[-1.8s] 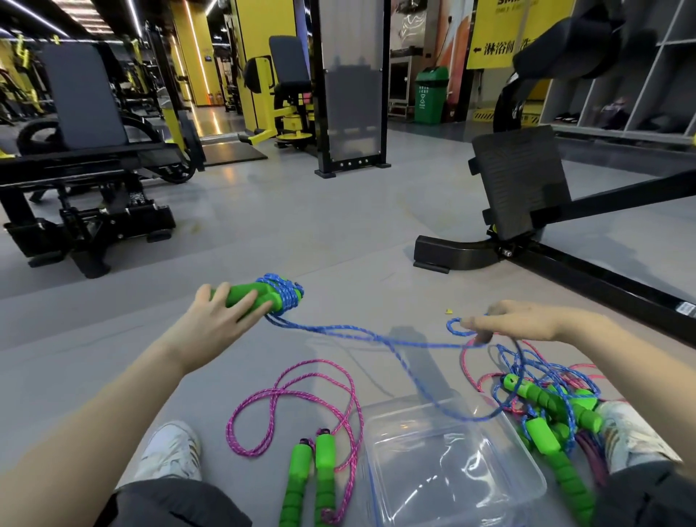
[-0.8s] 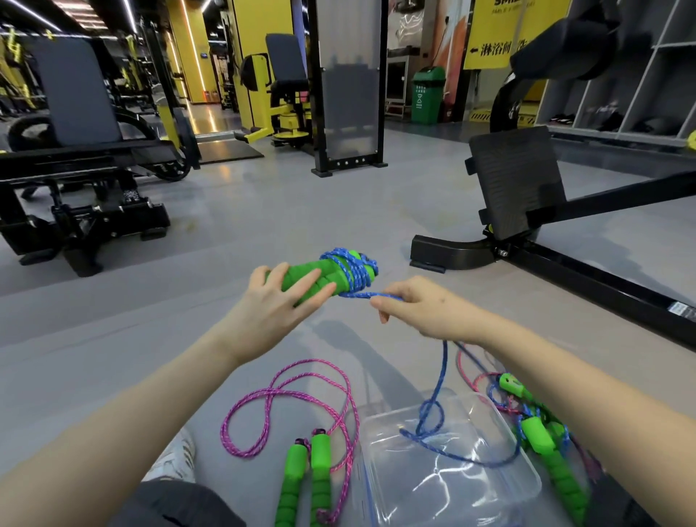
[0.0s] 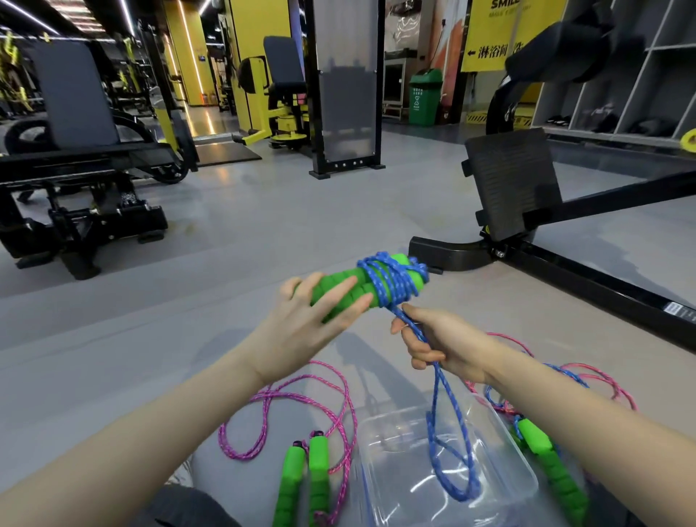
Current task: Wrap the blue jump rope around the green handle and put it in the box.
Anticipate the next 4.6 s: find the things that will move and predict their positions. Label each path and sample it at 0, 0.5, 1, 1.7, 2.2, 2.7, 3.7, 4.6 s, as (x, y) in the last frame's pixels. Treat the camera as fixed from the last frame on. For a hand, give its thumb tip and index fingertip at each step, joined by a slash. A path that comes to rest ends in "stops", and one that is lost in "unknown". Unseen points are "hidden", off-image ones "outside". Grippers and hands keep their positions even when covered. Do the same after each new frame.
blue jump rope with green handles: (377, 281) (400, 346) (410, 279) (327, 269) (323, 289) (336, 299) (407, 283) (443, 374)
left hand: (328, 311)/(363, 289) (356, 349)/(390, 345) (370, 308)/(393, 284) (286, 318)/(314, 271) (275, 319)/(312, 288) (281, 332)/(327, 299) (353, 304)/(391, 287) (402, 388)/(437, 373)
right hand: (398, 307)/(392, 332) (391, 288)/(439, 313) (423, 299)/(440, 328) (377, 305)/(389, 321) (381, 274)/(395, 297) (389, 274)/(373, 267) (426, 272)/(406, 258) (456, 350)/(439, 355)

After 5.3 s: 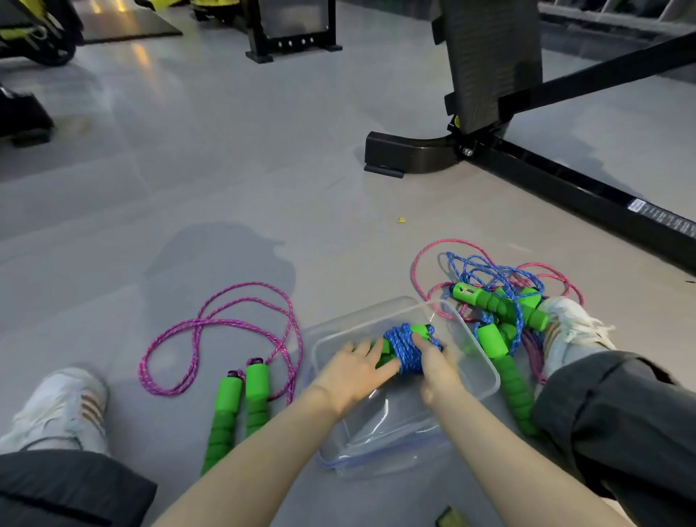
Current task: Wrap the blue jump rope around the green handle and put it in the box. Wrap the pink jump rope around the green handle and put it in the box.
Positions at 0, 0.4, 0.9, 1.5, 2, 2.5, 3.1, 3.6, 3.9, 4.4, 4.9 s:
blue jump rope with green handles: (398, 348) (393, 348) (376, 358) (382, 360) stops
pink jump rope with green handles: (239, 380) (239, 380) (239, 380) (247, 396) (233, 371) (235, 308) (195, 298) (208, 279) (251, 246) (308, 187) (238, 151)
left hand: (361, 371)/(396, 349) (367, 375)/(397, 352) (327, 385)/(341, 348) (232, 409)/(222, 424) (232, 344)/(243, 349) (250, 266)/(274, 291) (214, 274)/(239, 306) (242, 237)/(269, 284) (280, 190)/(290, 230) (284, 241)/(309, 178) (171, 197)/(223, 146)
right hand: (410, 337)/(419, 337) (422, 345)/(421, 339) (407, 370)/(405, 355) (259, 411)/(271, 391) (234, 362)/(239, 349) (256, 289)/(236, 287) (229, 270)/(228, 172) (228, 166)/(221, 182) (279, 148)/(272, 153) (336, 143)/(332, 144) (276, 225)/(262, 222)

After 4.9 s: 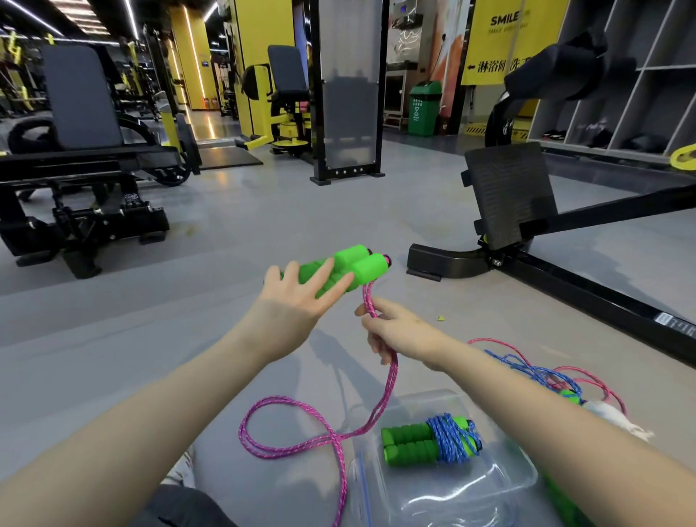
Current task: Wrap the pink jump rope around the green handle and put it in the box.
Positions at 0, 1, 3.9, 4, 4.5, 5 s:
pink jump rope with green handles: (346, 272) (412, 305) (426, 288) (400, 268) (336, 276) (429, 334)
left hand: (304, 297)/(342, 271) (361, 310)/(398, 303) (385, 298)/(418, 288) (365, 282)/(395, 269) (297, 296)/(336, 275) (390, 336)/(419, 328)
right hand: (366, 319)/(355, 316) (425, 289)/(416, 289) (422, 286)/(406, 282) (406, 283)/(396, 291) (409, 261)/(425, 284) (431, 259)/(445, 286)

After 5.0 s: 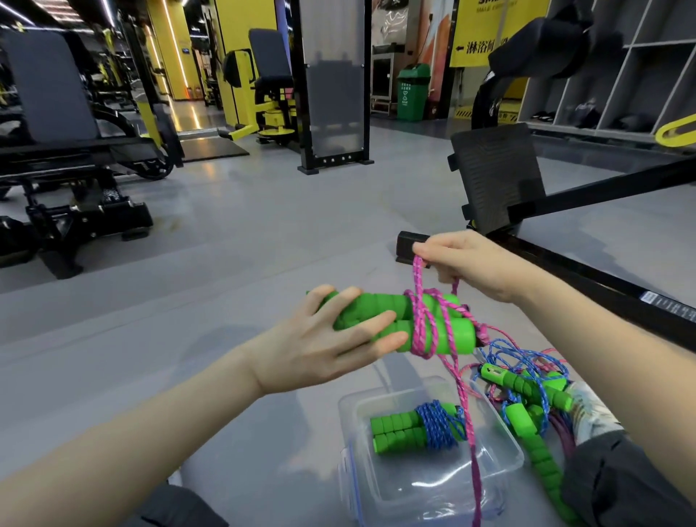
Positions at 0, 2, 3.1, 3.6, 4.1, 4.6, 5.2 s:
pink jump rope with green handles: (408, 324) (398, 292) (436, 329) (374, 269) (321, 265) (313, 272) (386, 333)
left hand: (368, 327)/(397, 318) (350, 302)/(386, 293) (384, 333)/(414, 324) (331, 295)/(355, 269) (272, 295)/(310, 263) (255, 324)/(299, 272) (336, 335)/(373, 324)
right hand: (410, 246)/(424, 273) (402, 305)/(404, 305) (405, 263)/(428, 283) (392, 280)/(398, 295) (367, 298)/(366, 312) (359, 285)/(373, 285) (381, 257)/(382, 268)

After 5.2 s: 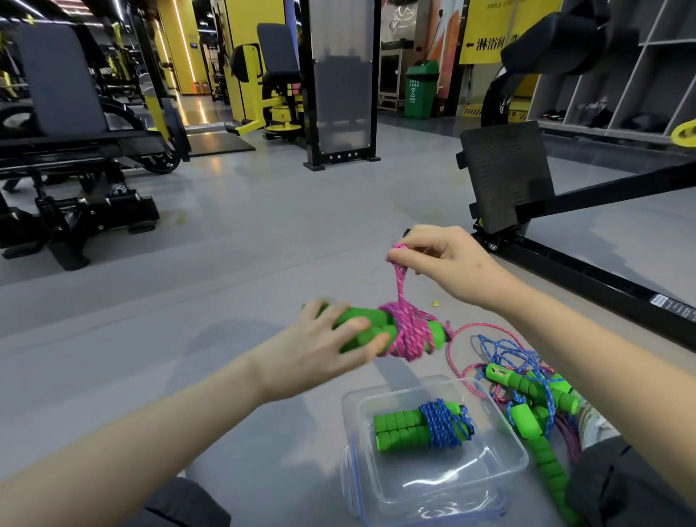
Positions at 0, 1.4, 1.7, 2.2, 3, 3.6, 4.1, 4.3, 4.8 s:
pink jump rope with green handles: (394, 330) (485, 290) (407, 227) (416, 246) (411, 452) (423, 463) (433, 467) stops
left hand: (342, 332)/(380, 322) (432, 319)/(445, 281) (376, 271)/(377, 227) (398, 301)/(398, 252) (418, 473)/(407, 418) outside/(406, 467) (430, 495)/(428, 446) (431, 490)/(425, 452) (429, 489)/(419, 438)
right hand: (390, 254)/(390, 265) (445, 207)/(455, 257) (462, 218)/(388, 231) (398, 234)/(395, 241) (425, 483)/(405, 437) (431, 469)/(406, 428) (437, 440)/(429, 433) (450, 435)/(417, 404) (443, 432)/(418, 397)

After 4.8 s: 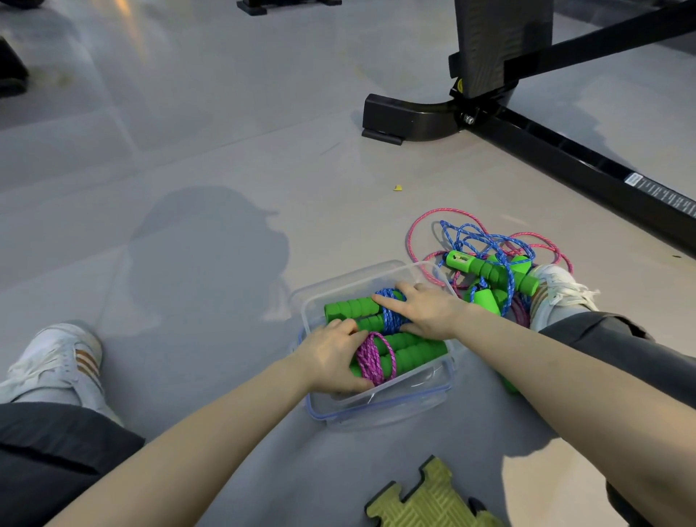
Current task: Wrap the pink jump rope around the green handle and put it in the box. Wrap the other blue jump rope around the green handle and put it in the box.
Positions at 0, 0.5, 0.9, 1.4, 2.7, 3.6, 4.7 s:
blue jump rope with green handles: (378, 312) (376, 317) (345, 307) stops
pink jump rope with green handles: (381, 359) (376, 362) (334, 347) stops
clear plastic box: (377, 340) (377, 340) (371, 351) (362, 362) (350, 329) stops
blue jump rope with green handles: (489, 266) (489, 266) (489, 266) (489, 266) (489, 267) (336, 179) (312, 114)
left hand: (377, 378)/(370, 330) (367, 383)/(365, 337) (334, 307)/(304, 271) (277, 341)/(276, 300) (434, 301)/(407, 273) (283, 109)/(277, 126) (325, 97)/(333, 119)
right hand: (396, 322)/(371, 289) (386, 327)/(366, 293) (430, 298)/(433, 266) (440, 332)/(436, 308) (462, 310)/(494, 259) (392, 145)/(399, 164) (330, 98)/(332, 106)

